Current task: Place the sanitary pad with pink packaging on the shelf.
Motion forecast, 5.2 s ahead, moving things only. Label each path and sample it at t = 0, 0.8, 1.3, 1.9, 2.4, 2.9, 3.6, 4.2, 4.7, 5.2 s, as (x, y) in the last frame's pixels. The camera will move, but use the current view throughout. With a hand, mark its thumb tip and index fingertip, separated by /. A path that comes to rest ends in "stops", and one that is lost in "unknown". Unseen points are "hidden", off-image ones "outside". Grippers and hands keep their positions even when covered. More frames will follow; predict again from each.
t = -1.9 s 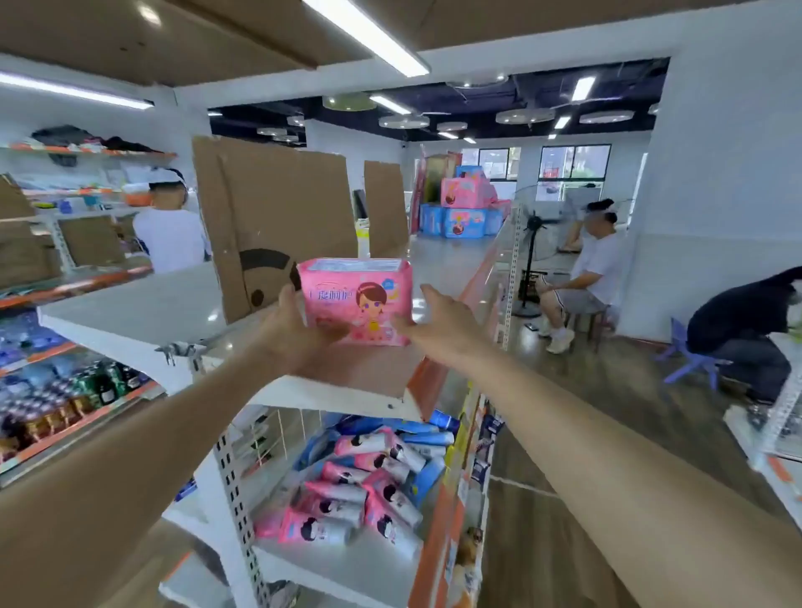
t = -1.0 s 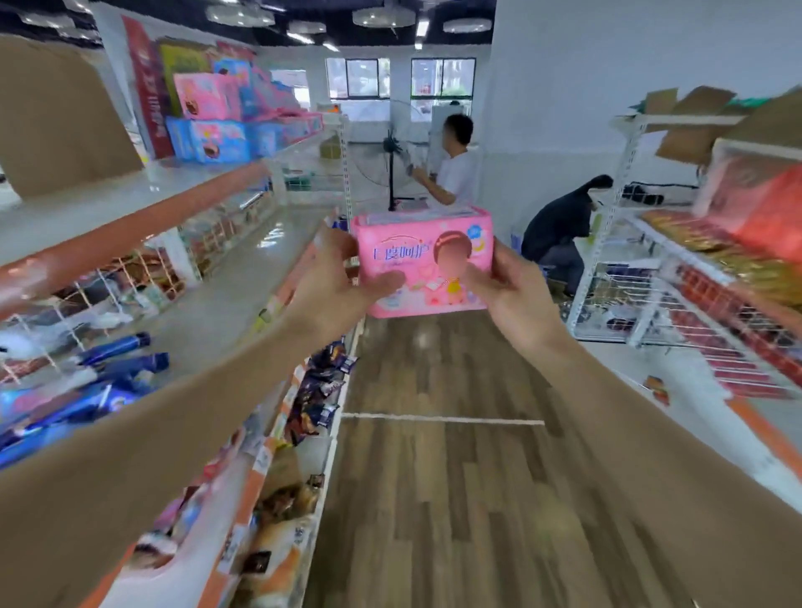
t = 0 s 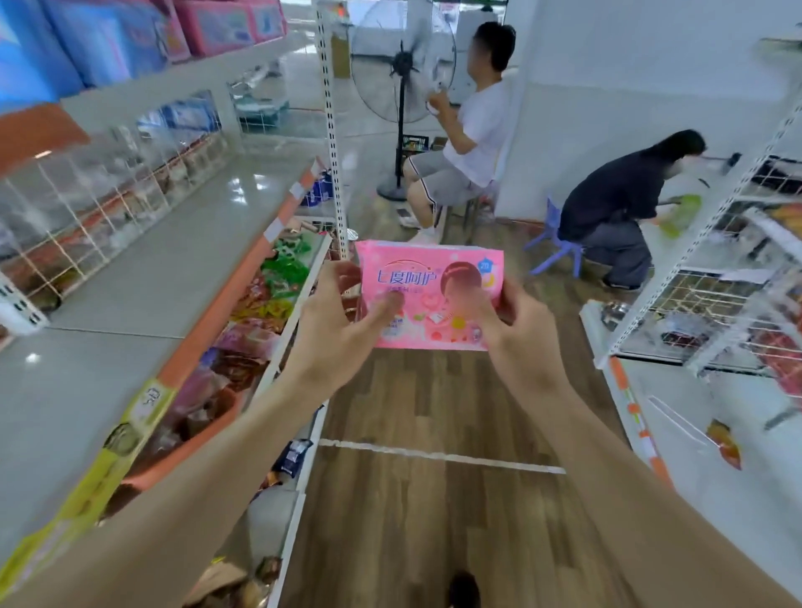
pink sanitary pad pack with cartoon girl: (430, 297) (390, 165) (317, 149) (285, 145) (261, 148) (248, 157) (232, 156) stops
left hand: (398, 294)/(371, 273) (378, 157)/(364, 148) (313, 135)/(300, 142) (283, 139)/(279, 143) (268, 144)/(252, 139) (256, 152)/(238, 148) (241, 154)/(226, 150) (237, 156)/(221, 153) (254, 145)/(229, 140) (280, 121)/(247, 116)
right hand: (468, 291)/(463, 286) (418, 140)/(413, 147) (333, 127)/(331, 126) (298, 126)/(298, 131) (273, 132)/(268, 130) (261, 148)/(259, 145) (246, 149)/(241, 142) (252, 145)/(248, 143) (257, 137)/(252, 129) (272, 121)/(260, 110)

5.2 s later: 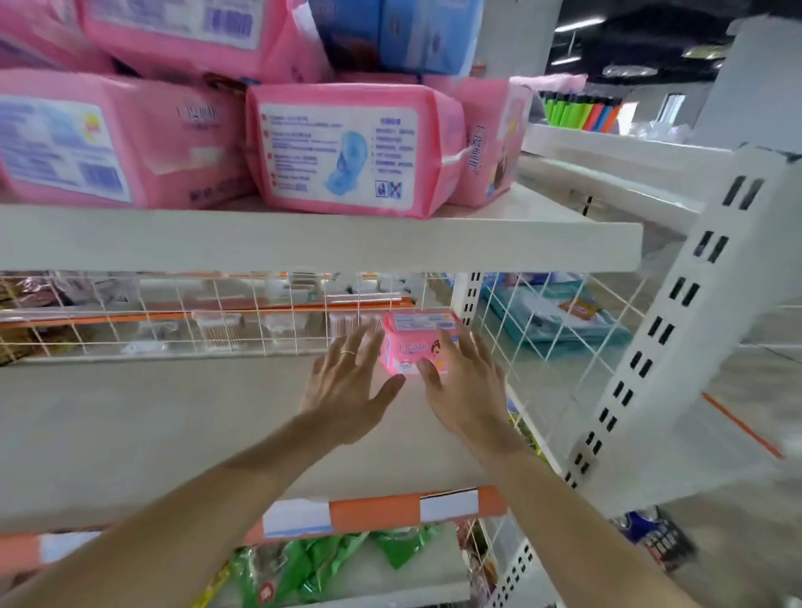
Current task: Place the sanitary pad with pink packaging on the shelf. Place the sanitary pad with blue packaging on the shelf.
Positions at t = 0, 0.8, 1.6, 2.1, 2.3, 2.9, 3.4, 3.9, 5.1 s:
left hand: (401, 374)/(379, 322) (305, 413)/(303, 330) outside unknown
right hand: (423, 358)/(439, 324) (369, 386)/(412, 320) outside outside outside outside unknown

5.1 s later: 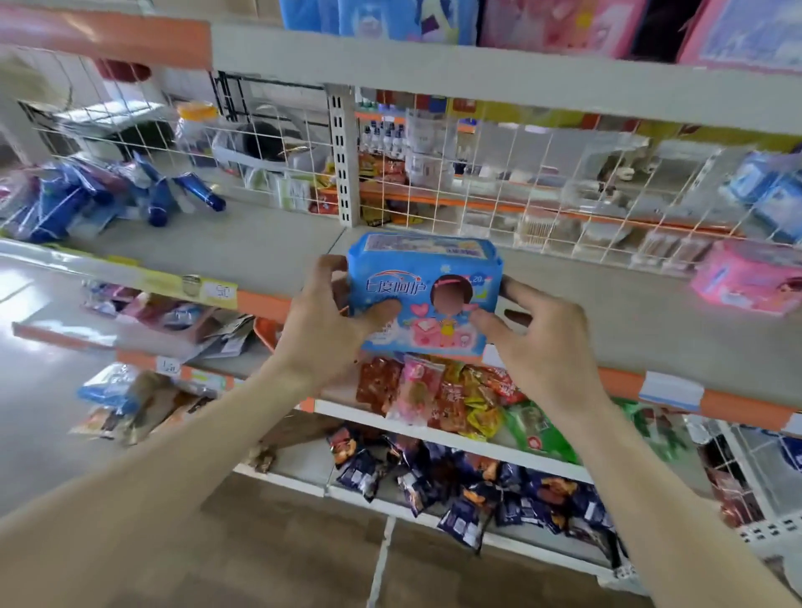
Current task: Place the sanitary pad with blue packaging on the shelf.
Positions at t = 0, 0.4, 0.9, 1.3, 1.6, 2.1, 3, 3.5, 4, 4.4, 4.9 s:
blue sanitary pad pack with cartoon girl: (424, 293) (350, 265) (370, 251) (374, 230) (375, 225) (380, 212) stops
left hand: (396, 301)/(364, 270) (328, 264)/(308, 245) (343, 260)/(337, 235) (355, 242)/(339, 224) (354, 251)/(356, 229) (360, 250)/(364, 216) (359, 267)/(360, 236) (355, 284)/(359, 249) (504, 285)/(479, 223) (715, 231)/(648, 134) outside
right hand: (469, 310)/(475, 277) (378, 275)/(386, 258) (392, 267)/(395, 250) (395, 247)/(402, 225) (385, 259)/(396, 228) (406, 250)/(402, 217) (372, 268)/(398, 236) (373, 270)/(400, 224) (532, 272)/(551, 196) outside outside

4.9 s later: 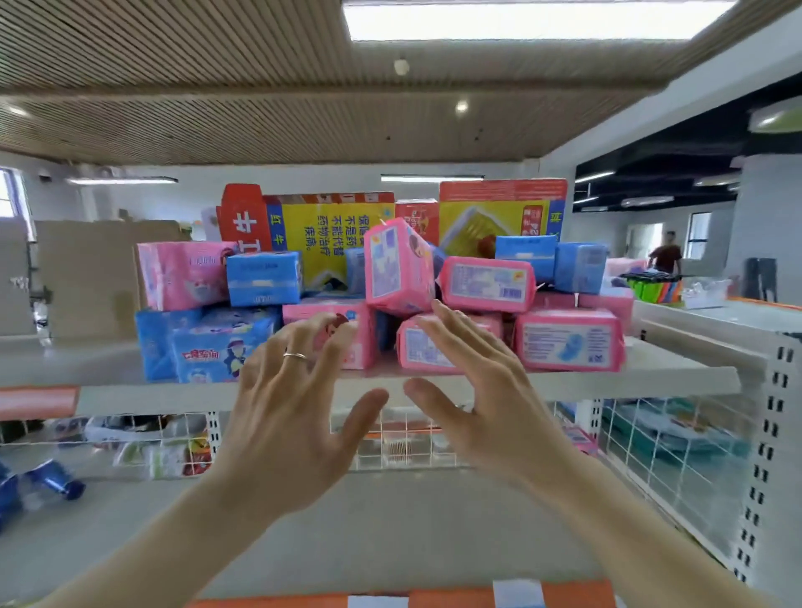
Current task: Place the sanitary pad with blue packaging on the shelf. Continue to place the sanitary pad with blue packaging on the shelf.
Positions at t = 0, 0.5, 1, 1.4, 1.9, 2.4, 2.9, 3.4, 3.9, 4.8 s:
blue sanitary pad pack with red lettering: (580, 267) (580, 267) (580, 267) (580, 267) (580, 267) (574, 265) (619, 240) (601, 323) (590, 426) (505, 546)
left hand: (381, 387)/(354, 329) (452, 363)/(424, 309) (515, 329)/(499, 283) (534, 318)/(517, 276) (540, 302)/(521, 262) (535, 318)/(530, 263) (524, 313)/(526, 260) (547, 322)/(557, 296) (555, 434)/(550, 429) (470, 527)/(475, 555)
right hand: (407, 378)/(418, 306) (481, 333)/(495, 266) (530, 302)/(562, 236) (550, 298)/(578, 232) (572, 286)/(591, 222) (569, 265)/(580, 244) (639, 240)/(653, 231) (662, 344)/(680, 334) (666, 440)/(654, 416) (544, 544)/(537, 563)

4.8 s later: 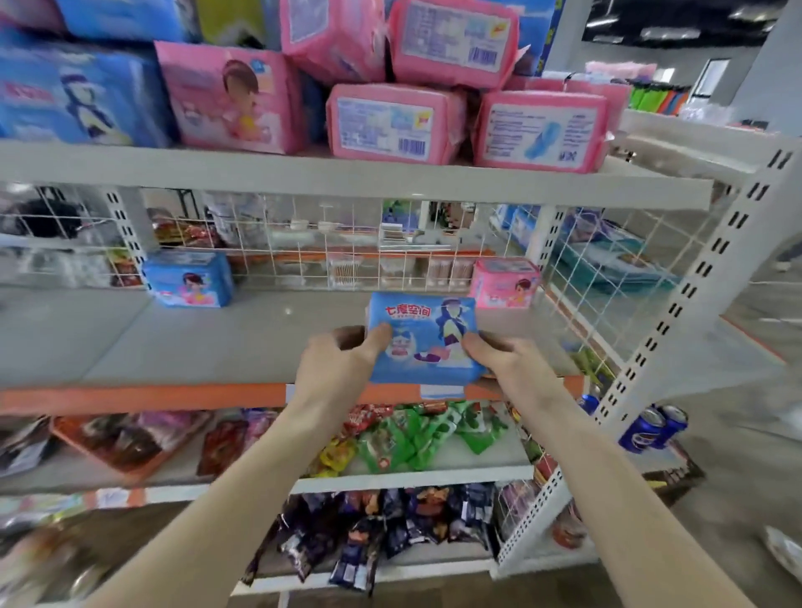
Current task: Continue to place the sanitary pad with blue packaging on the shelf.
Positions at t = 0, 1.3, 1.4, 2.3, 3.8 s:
blue sanitary pad pack with red lettering: (424, 337) (329, 293) (330, 289) (325, 281) (325, 281)
left hand: (390, 320)/(392, 343) (311, 301)/(311, 298) (313, 297)/(312, 292) (325, 324)/(315, 292) (220, 231)/(194, 167)
right hand: (464, 338)/(453, 351) (346, 298)/(351, 300) (346, 293)/(350, 294) (338, 305)/(357, 278) (283, 216)/(311, 144)

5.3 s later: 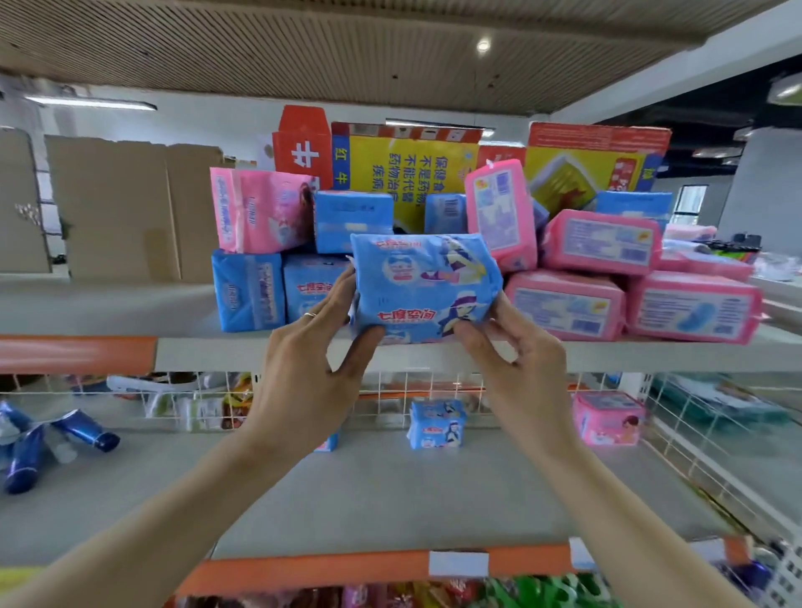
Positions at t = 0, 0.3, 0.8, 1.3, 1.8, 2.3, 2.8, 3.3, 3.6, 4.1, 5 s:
blue sanitary pad pack with red lettering: (424, 287) (550, 387) (612, 486) (522, 463) (514, 445) (501, 424) (487, 423) (495, 427) stops
left hand: (379, 327)/(359, 266) (487, 375)/(485, 364) (564, 510)/(564, 469) (499, 477)/(491, 455) (499, 458)/(485, 439) (437, 430)/(416, 428) (436, 434)/(420, 433) (462, 451)/(438, 420) (486, 472)/(462, 431) (523, 533)/(489, 469) (426, 370)/(387, 298)
right hand: (458, 323)/(466, 280) (587, 377)/(599, 418) (644, 502)/(647, 465) (535, 486)/(538, 461) (525, 460)/(530, 447) (510, 435)/(513, 428) (493, 437)/(499, 434) (503, 438)/(513, 407) (515, 460)/(515, 425) (562, 520)/(552, 465) (454, 355)/(473, 267)

